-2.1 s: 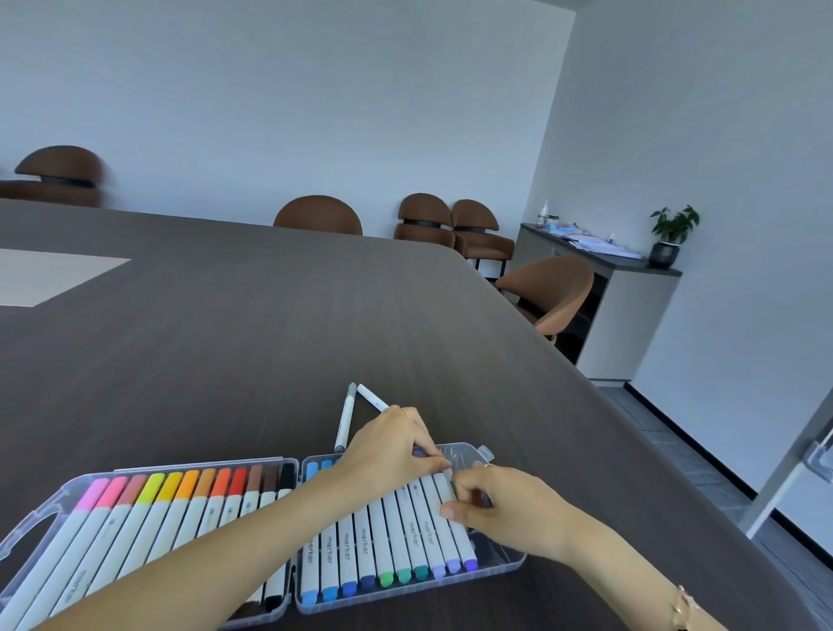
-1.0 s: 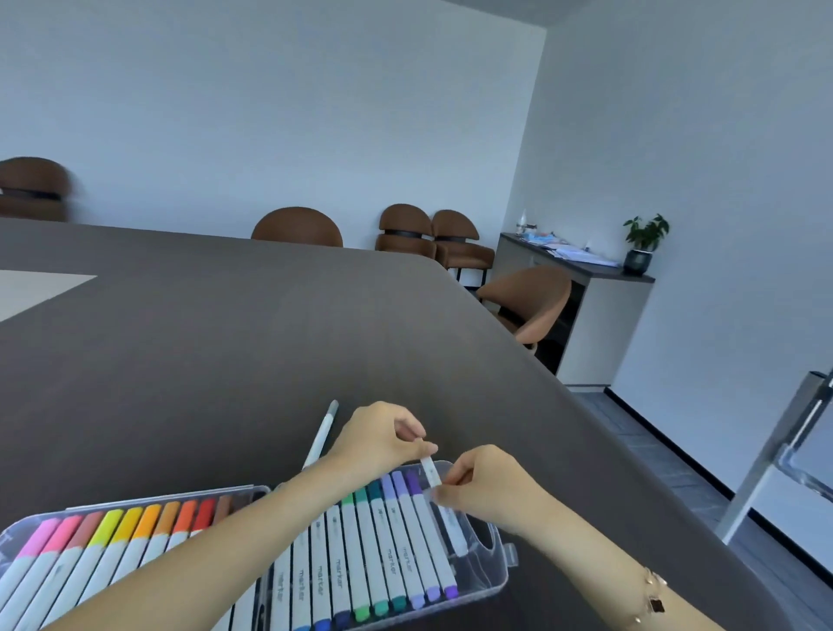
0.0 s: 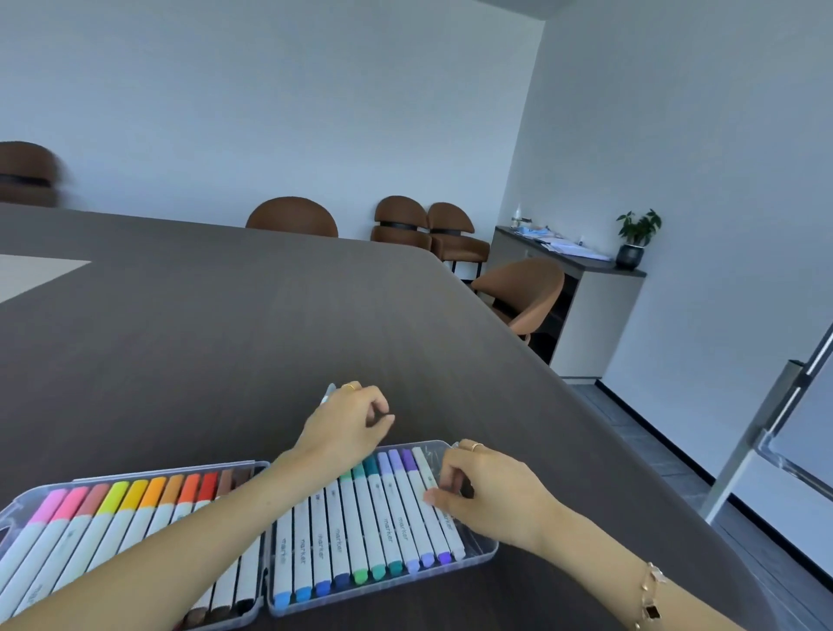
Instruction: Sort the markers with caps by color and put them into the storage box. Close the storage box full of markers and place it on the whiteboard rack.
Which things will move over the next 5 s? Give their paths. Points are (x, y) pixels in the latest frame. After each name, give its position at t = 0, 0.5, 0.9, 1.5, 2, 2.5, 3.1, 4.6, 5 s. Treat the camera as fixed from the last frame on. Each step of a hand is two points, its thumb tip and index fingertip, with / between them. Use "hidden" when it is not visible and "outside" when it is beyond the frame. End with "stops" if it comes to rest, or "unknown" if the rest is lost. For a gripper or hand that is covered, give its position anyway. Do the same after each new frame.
clear plastic marker case: (264, 537) (264, 537) (264, 537) (264, 537) (264, 537) (264, 537) (264, 537) (316, 447) (346, 406)
white marker with gray cap: (325, 398) (323, 411) (327, 402) (442, 474) (462, 504) (466, 525) (463, 512) hidden hidden
left hand: (396, 411)/(391, 407) (333, 383)/(310, 393) (332, 381)/(326, 388) (439, 423)/(426, 420) (453, 427)/(440, 428) (450, 451)/(440, 449) (450, 446)/(436, 444) (80, 421)/(111, 396) (242, 332)/(253, 286)
right hand: (422, 484)/(442, 485) (367, 404)/(363, 412) (319, 406)/(339, 416) (430, 469)/(454, 486) (442, 484)/(467, 497) (442, 497)/(480, 516) (447, 492)/(476, 505) (477, 402)/(466, 412) (445, 311)/(419, 317)

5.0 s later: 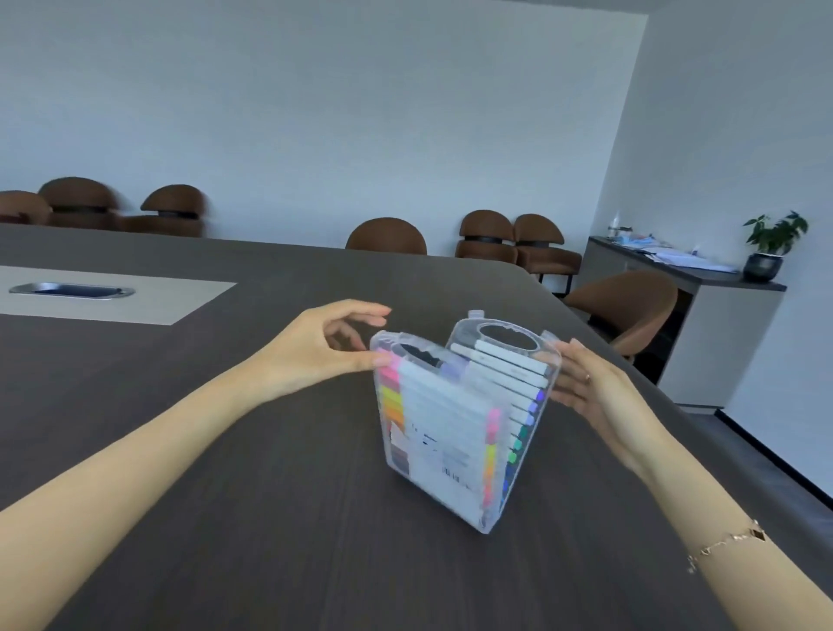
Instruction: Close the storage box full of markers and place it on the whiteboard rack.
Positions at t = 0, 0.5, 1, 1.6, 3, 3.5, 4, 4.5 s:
clear plastic marker case: (458, 423) (448, 403) (446, 402) (448, 402) (447, 404) (446, 400) (668, 423) outside
left hand: (388, 356)/(393, 315) (412, 334)/(417, 320) (410, 339)/(405, 326) (413, 339)/(416, 308) (410, 346)/(415, 306) (398, 411)/(397, 374) (598, 409)/(610, 355) outside
right hand: (564, 340)/(535, 344) (497, 364)/(498, 322) (495, 356)/(494, 323) (498, 352)/(497, 323) (496, 357)/(496, 317) (498, 430)/(492, 411) (747, 496)/(741, 471) unknown

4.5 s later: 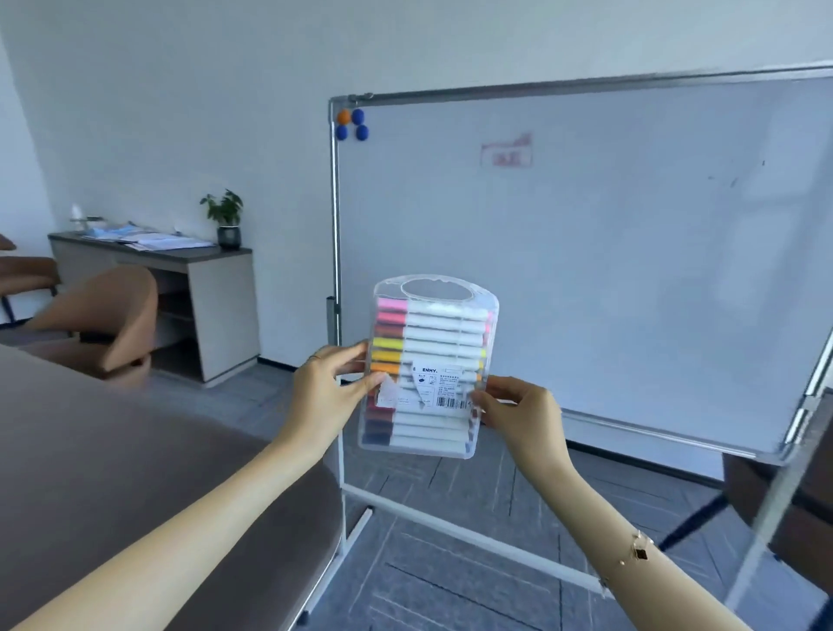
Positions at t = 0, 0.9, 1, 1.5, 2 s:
clear plastic marker case: (426, 367) (505, 347) (504, 350) (499, 358) (497, 361)
left hand: (383, 378)/(384, 340) (477, 352)/(469, 332) (477, 355)/(469, 335) (473, 364)/(465, 343) (472, 366)/(464, 345)
right hand: (473, 392)/(471, 384) (529, 366)/(531, 364) (528, 369)/(530, 367) (525, 375)/(529, 372) (523, 380)/(531, 374)

